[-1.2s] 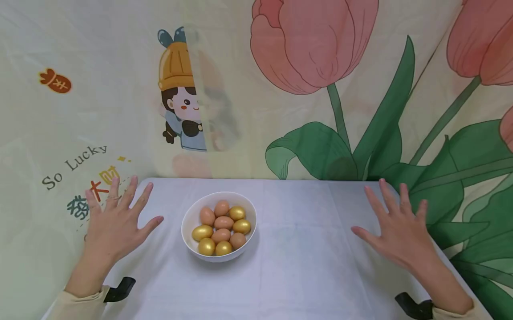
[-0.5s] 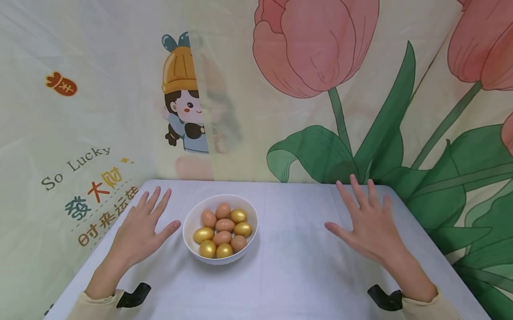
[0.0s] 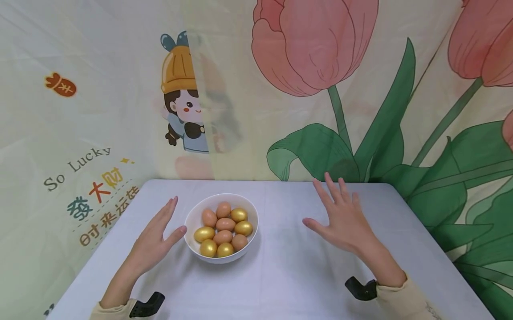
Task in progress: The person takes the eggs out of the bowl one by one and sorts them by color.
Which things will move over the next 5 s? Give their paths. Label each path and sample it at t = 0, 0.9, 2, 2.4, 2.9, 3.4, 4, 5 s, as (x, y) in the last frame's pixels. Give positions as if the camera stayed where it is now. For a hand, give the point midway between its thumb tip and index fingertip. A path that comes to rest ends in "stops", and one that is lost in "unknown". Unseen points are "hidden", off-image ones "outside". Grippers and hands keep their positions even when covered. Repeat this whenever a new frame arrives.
brown egg: (209, 218) (209, 218) (209, 218) (209, 218) (209, 218) (209, 218) (203, 221) (201, 226)
left hand: (178, 213) (185, 224) stops
right hand: (308, 200) (266, 201) (228, 206) (216, 208) (210, 212) (205, 216) (201, 222) (197, 227)

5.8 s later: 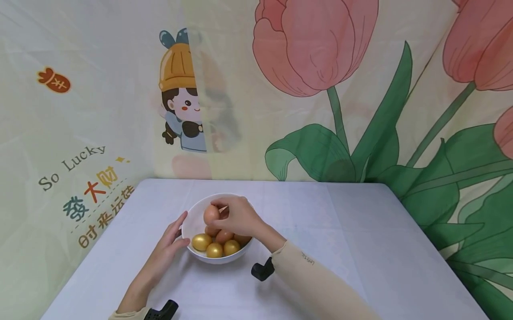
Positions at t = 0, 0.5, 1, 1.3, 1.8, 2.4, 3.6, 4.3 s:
brown egg: (212, 215) (254, 203) (274, 203) (274, 207) (270, 213) (270, 214) (263, 211) (263, 212)
right hand: (207, 216) (251, 203) (272, 204) (273, 208) (268, 213) (268, 214) (260, 212) (268, 206)

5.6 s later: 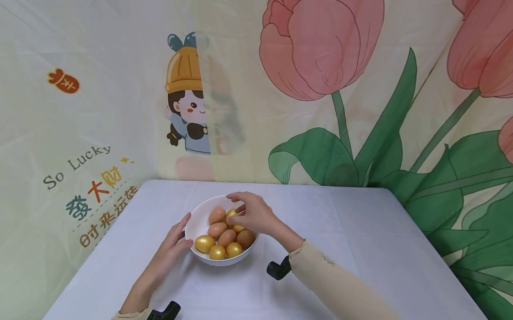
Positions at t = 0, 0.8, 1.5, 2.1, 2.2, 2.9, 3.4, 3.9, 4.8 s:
brown egg: (217, 215) (217, 215) (211, 217) (205, 219) (205, 219) (204, 222) (204, 221) (216, 215) (281, 205)
right hand: (224, 210) (213, 215) (208, 219) (200, 221) (199, 221) (198, 221) (198, 220) (211, 214) (277, 207)

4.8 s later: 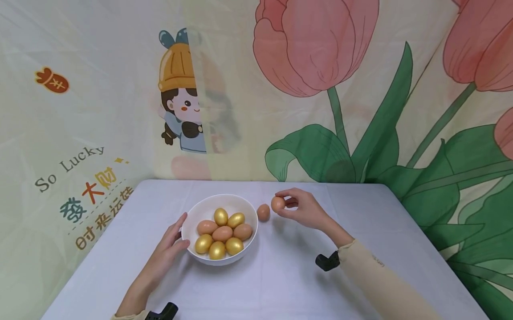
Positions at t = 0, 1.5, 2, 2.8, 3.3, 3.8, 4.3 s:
brown egg: (278, 204) (277, 213) (278, 213) (279, 214) (282, 215) stops
right hand: (274, 205) (274, 214) (275, 214) (276, 214) (279, 213) (274, 209) (246, 215)

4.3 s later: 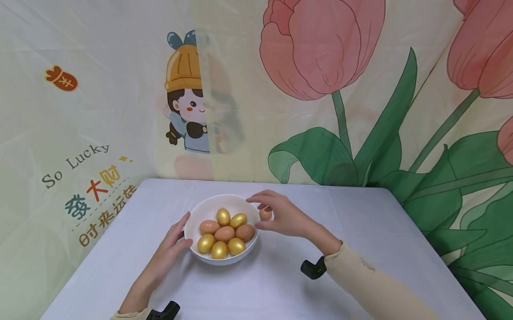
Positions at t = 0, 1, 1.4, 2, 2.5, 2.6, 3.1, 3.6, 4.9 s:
brown egg: (209, 228) (209, 228) (209, 228) (204, 227) (202, 231) (201, 231) (203, 227) (219, 217) (298, 206)
right hand: (250, 215) (208, 224) (206, 225) (204, 228) (200, 230) (199, 231) (200, 227) (214, 219) (296, 204)

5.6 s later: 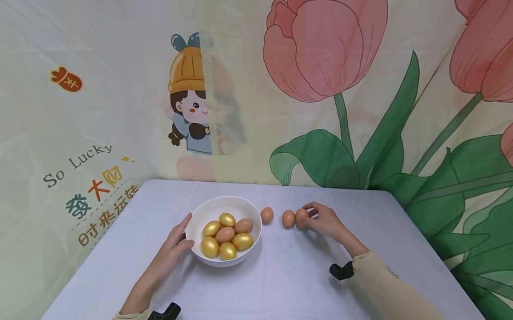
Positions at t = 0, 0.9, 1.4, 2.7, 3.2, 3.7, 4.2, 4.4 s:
right hand: (301, 216) (296, 217) (294, 217) (297, 217) (294, 208) (272, 207) (249, 213) (237, 221)

